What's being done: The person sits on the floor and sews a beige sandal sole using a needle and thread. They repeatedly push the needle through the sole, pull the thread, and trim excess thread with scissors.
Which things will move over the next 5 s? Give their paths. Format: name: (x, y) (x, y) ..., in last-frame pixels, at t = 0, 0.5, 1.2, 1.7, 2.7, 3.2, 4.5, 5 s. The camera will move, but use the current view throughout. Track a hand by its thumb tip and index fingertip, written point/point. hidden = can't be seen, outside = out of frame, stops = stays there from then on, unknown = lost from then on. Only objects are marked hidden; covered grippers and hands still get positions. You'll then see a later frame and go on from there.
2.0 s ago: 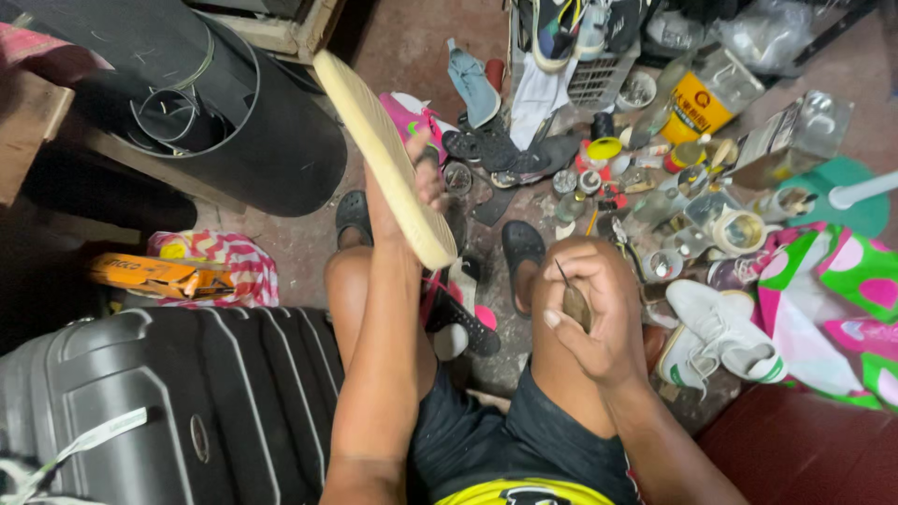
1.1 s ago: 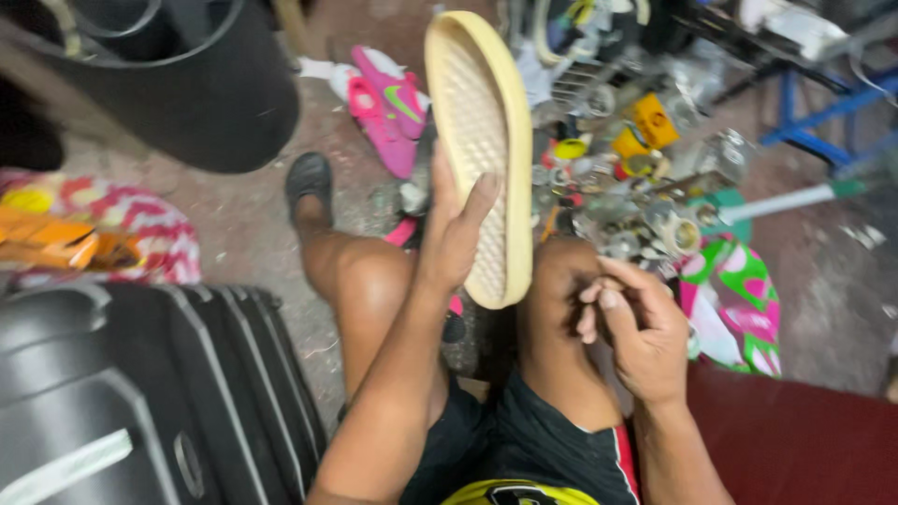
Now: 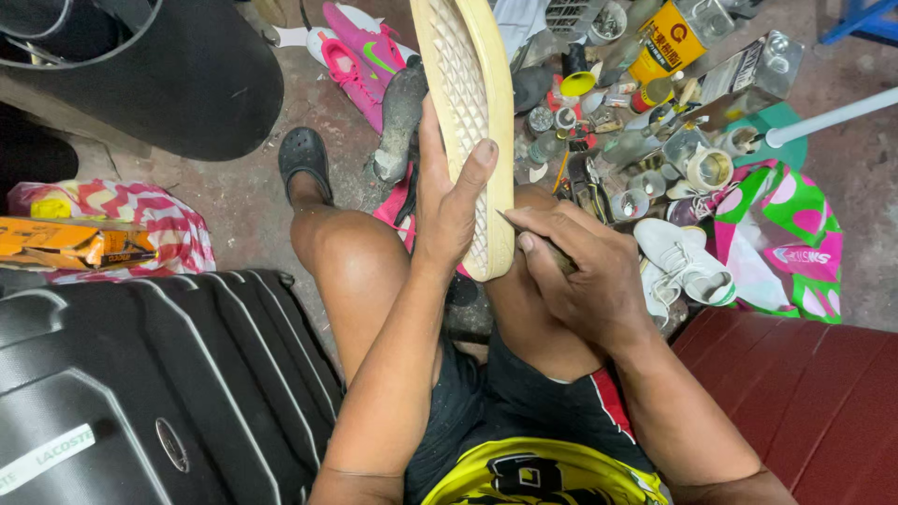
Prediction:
beige sandal sole: (470, 126) (471, 125) (501, 125) (504, 122) (464, 127) (498, 133) (434, 96) (433, 143)
wooden-handled sewing awl: (547, 245) (543, 243) (528, 217) (525, 220) (516, 227) (537, 224) hidden (590, 260)
white thread: hidden hidden hidden (531, 207) hidden hidden hidden (414, 206)
left hand: (491, 147)/(450, 79) (506, 149)/(419, 90) (483, 130)/(443, 85) (488, 130)/(457, 88) (446, 123)/(408, 86) (476, 127)/(455, 89) (423, 99)/(409, 82) (424, 142)/(450, 154)
right hand: (530, 241)/(514, 213) (534, 245)/(518, 213) (511, 216)/(531, 214) (674, 207)/(662, 215) (498, 220)/(488, 197) (511, 223)/(513, 217) unknown

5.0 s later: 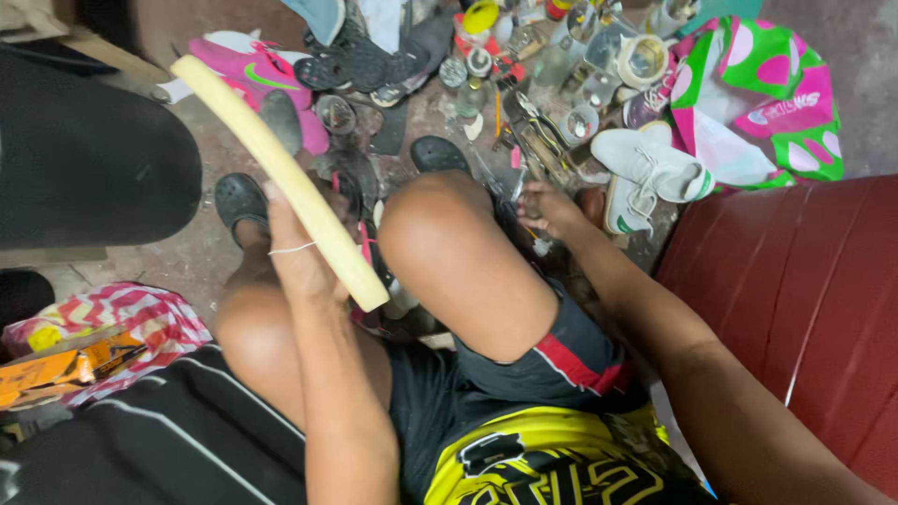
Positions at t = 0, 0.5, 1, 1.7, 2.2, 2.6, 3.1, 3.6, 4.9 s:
beige sandal sole: (283, 180) (297, 165) (323, 130) (300, 161) (288, 174) (300, 189) (359, 154) (368, 173) (346, 211)
large metal scissors: hidden hidden hidden (501, 174) (350, 151) (535, 77) (518, 143) (534, 156) (516, 176)
white thread: (292, 250) (305, 245) (336, 230) (302, 263) (326, 281) (458, 176) (476, 181) (480, 187) (455, 215)
left hand: (269, 186)/(311, 180) (265, 178)/(323, 152) (286, 168)/(296, 125) (257, 193)/(268, 145) (276, 208)/(250, 160) (325, 231)/(251, 180) (364, 242)/(288, 173) (379, 243)/(360, 233) (280, 206)/(282, 177)
right hand: (514, 180)/(510, 172) (508, 167)/(513, 158) (489, 199)/(496, 187) (497, 188)/(499, 191) (391, 217)/(385, 200) (503, 132)/(518, 131) (462, 229)/(473, 191) (463, 232)/(482, 199) (447, 252)/(460, 226)

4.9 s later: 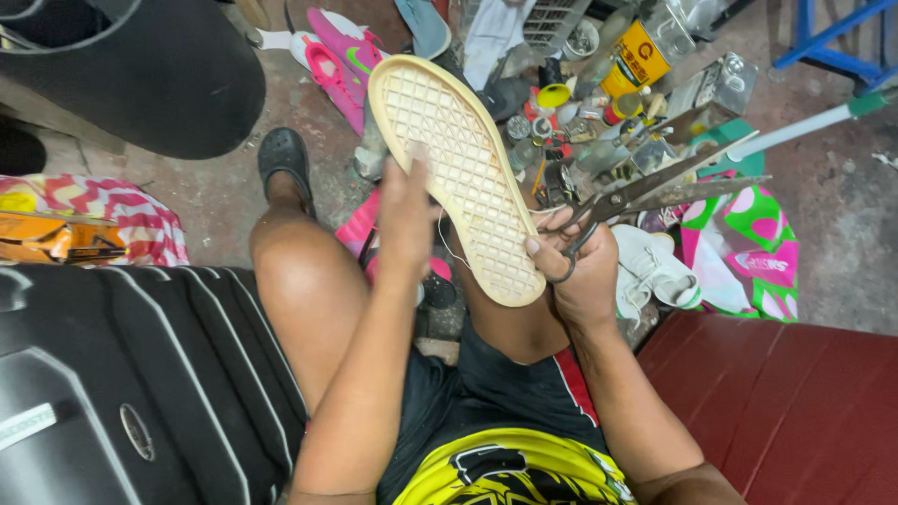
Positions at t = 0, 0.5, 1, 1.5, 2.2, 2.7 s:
beige sandal sole: (460, 180) (477, 175) (490, 199) (483, 195) (444, 203) (382, 233)
large metal scissors: (617, 202) (610, 198) (599, 196) (644, 207) (486, 368) (461, 354)
white thread: (550, 217) (535, 215) (522, 207) (534, 248) (379, 296) (345, 324)
left hand: (413, 151)/(411, 133) (460, 138)/(429, 112) (504, 240)/(491, 169) (485, 233)/(479, 221) (393, 266)/(409, 271) (361, 299)/(375, 298)
right hand: (531, 245)/(548, 229) (523, 252)/(536, 219) (518, 256)/(526, 226) (584, 296)/(572, 287) (563, 399)/(541, 434) (524, 379)/(510, 407)

